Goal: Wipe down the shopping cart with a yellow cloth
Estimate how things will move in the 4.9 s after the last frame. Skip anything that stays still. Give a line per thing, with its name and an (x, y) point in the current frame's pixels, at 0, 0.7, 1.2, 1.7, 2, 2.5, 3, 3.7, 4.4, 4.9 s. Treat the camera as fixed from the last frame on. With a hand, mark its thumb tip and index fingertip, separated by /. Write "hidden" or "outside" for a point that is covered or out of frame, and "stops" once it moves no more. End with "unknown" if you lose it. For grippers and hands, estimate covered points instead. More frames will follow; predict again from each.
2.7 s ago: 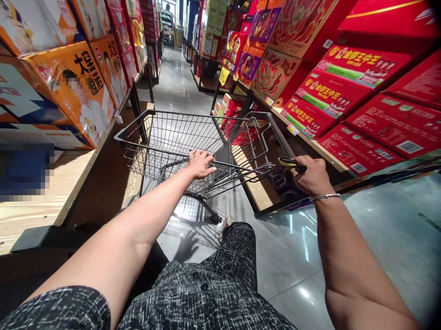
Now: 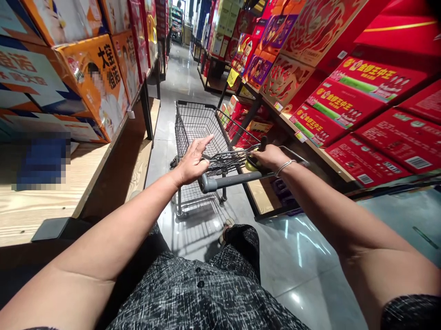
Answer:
gray wire shopping cart: (214, 152) (214, 153) (214, 153) (217, 154) (221, 154) (215, 151) (219, 152) (215, 150) (220, 148) (205, 147)
yellow and gray cloth: (254, 158) (207, 155) (198, 171) (295, 177) (213, 171) (255, 177) (255, 183) (250, 158) (228, 164) (221, 152)
right hand: (253, 153)/(257, 157) (205, 159)/(202, 154) (205, 186)/(192, 178) (285, 186)/(279, 177) (216, 185)/(205, 176) (254, 187)/(247, 177) (261, 192)/(255, 183) (253, 153)/(249, 154) (231, 168)/(227, 159) (221, 152)/(221, 153)

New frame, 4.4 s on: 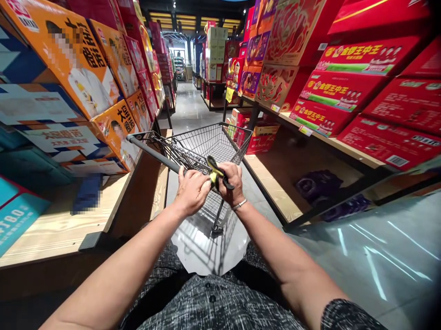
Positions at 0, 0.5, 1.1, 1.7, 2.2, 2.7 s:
gray wire shopping cart: (203, 160) (198, 162) (207, 160) (209, 169) (213, 178) (209, 184)
yellow and gray cloth: (216, 172) (217, 163) (209, 163) (223, 157) (213, 178) (179, 139)
left hand: (210, 183)/(213, 183) (197, 185)/(196, 181) (175, 171)/(176, 168) (155, 158)/(144, 145) (172, 153)/(149, 143) (173, 158)/(153, 142)
right hand: (219, 175)/(215, 168) (216, 163)/(218, 164) (208, 161)/(210, 162) (220, 159)/(223, 158) (215, 176)/(213, 180) (180, 143)/(177, 136)

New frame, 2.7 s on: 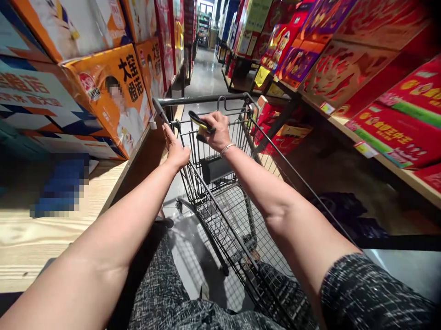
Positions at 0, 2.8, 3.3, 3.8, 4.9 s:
gray wire shopping cart: (231, 197) hidden hidden (244, 191) (245, 193)
yellow and gray cloth: (202, 126) (251, 166) (219, 195) (202, 175) (269, 140)
right hand: (202, 131)/(199, 121) (241, 173)/(238, 174) (219, 200)/(215, 195) (198, 175)/(198, 167) (261, 148)/(257, 148)

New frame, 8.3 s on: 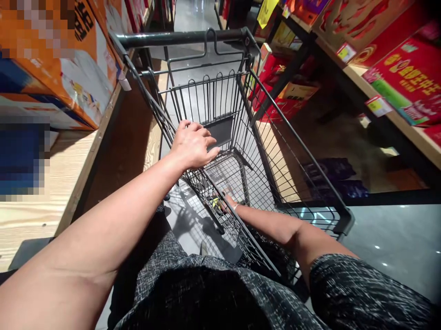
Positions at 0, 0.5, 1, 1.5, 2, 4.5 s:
gray wire shopping cart: (234, 160) (234, 160) (230, 148) (231, 148) (235, 153) (229, 152)
yellow and gray cloth: hidden (212, 167) (226, 183) (235, 181) (209, 183) (216, 203)
left hand: (220, 148)/(217, 144) (216, 132)/(215, 133) (211, 123)/(210, 125) (215, 120)/(214, 123) (215, 130)/(219, 124) (207, 148)/(218, 137)

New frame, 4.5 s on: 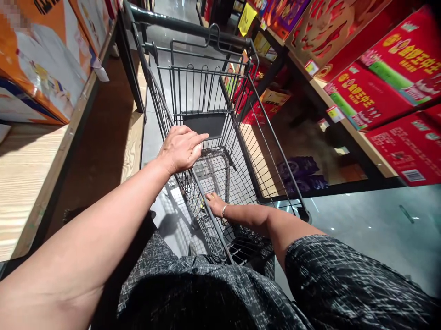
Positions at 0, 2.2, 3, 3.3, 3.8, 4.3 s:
yellow and gray cloth: (205, 203) (207, 216) (201, 204) (241, 189) (269, 178) hidden
left hand: (200, 147)/(210, 136) (200, 147)/(209, 140) (196, 144)/(205, 140) (196, 141)/(205, 139) (196, 132)/(203, 133) (200, 133)/(204, 136)
right hand: (207, 208)/(204, 207) (203, 219)/(204, 213) (202, 210)/(199, 203) (238, 197)/(234, 196) (259, 180)/(257, 181) unknown

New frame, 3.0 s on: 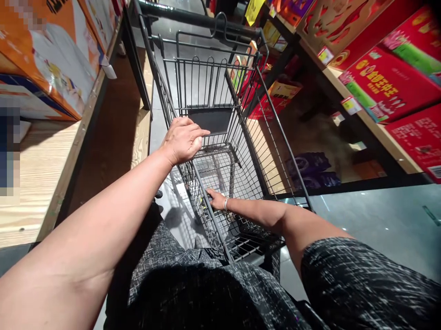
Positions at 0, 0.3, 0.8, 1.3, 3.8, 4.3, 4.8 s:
yellow and gray cloth: (206, 199) (246, 185) (276, 173) hidden (232, 227) (238, 227) (243, 228)
left hand: (201, 138)/(210, 134) (201, 135)/(210, 133) (201, 126)/(207, 128) (204, 127)/(209, 130) (213, 156)/(216, 154) (218, 158)/(219, 157) (217, 158)/(215, 160)
right hand: (207, 204)/(205, 198) (244, 193)/(240, 192) (265, 175)/(263, 176) unknown

